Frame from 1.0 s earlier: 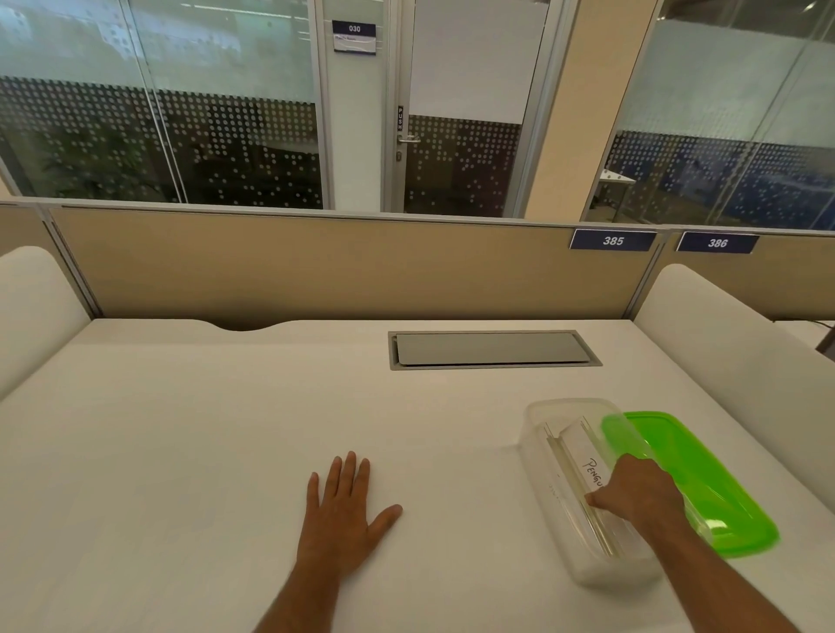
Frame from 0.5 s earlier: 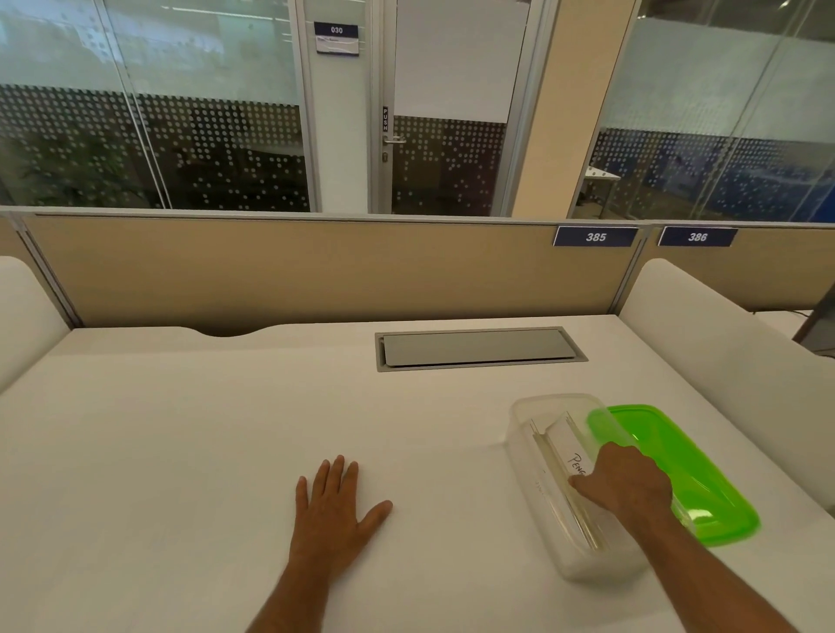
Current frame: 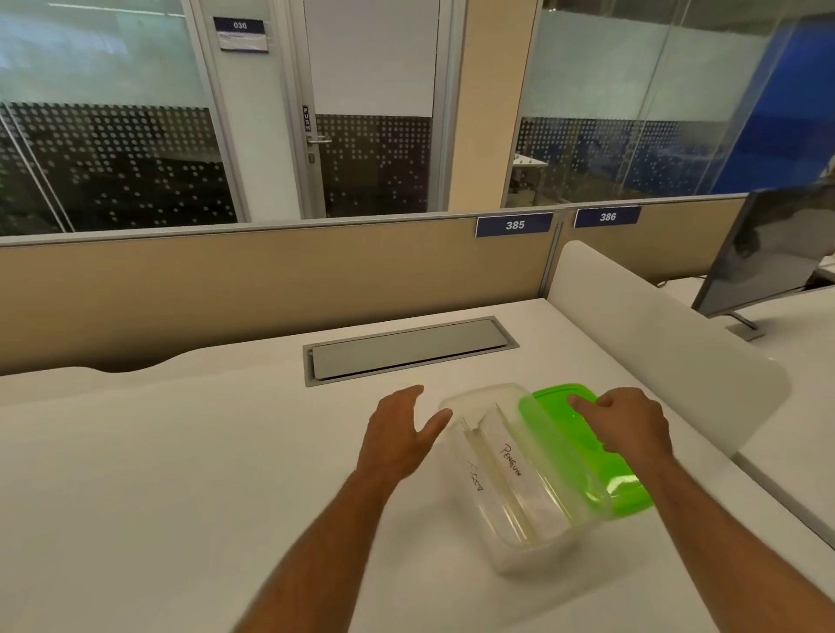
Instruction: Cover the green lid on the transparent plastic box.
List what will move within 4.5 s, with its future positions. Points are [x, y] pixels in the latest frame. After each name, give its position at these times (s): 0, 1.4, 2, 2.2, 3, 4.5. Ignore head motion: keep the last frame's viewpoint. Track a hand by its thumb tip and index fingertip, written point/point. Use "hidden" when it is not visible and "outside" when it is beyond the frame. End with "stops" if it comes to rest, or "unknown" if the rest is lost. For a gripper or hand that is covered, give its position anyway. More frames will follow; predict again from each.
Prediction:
green plastic lid: [587, 450] [589, 444] [601, 370] [584, 351] [517, 412] [530, 438]
left hand: [447, 412]/[422, 387] [579, 357]/[542, 378] [562, 296]/[553, 329] [533, 277]/[536, 307] [462, 349]/[468, 348] [456, 382]/[458, 382]
right hand: [568, 396]/[598, 426] [639, 438]/[664, 475] [666, 411]/[672, 399] [647, 396]/[651, 384] [558, 399]/[573, 393] [583, 415]/[580, 405]

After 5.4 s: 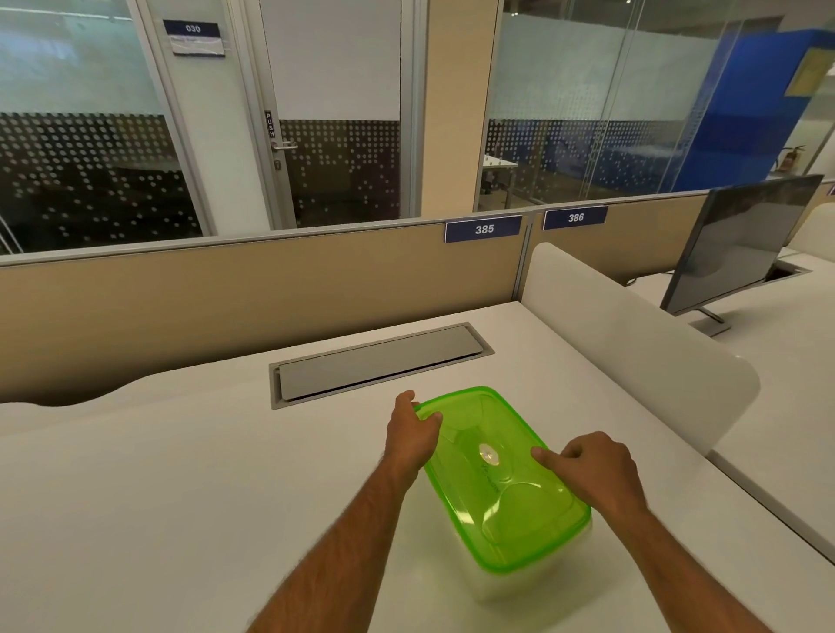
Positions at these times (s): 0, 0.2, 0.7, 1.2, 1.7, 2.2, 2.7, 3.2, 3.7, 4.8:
left hand: [437, 414]/[412, 394] [440, 418]/[412, 399] [448, 420]/[423, 408] [441, 414]/[434, 418] [428, 407]/[416, 419] [429, 412]/[417, 422] [429, 411]/[416, 420] [428, 411]/[414, 421] [430, 426]/[414, 448] [506, 561]/[451, 529]
right hand: [533, 448]/[571, 484] [532, 453]/[562, 479] [537, 467]/[550, 478] [516, 445]/[525, 448] [484, 386]/[497, 406] [485, 393]/[499, 410] [488, 394]/[500, 407] [487, 394]/[498, 407] [505, 414]/[521, 435] [568, 519]/[572, 519]

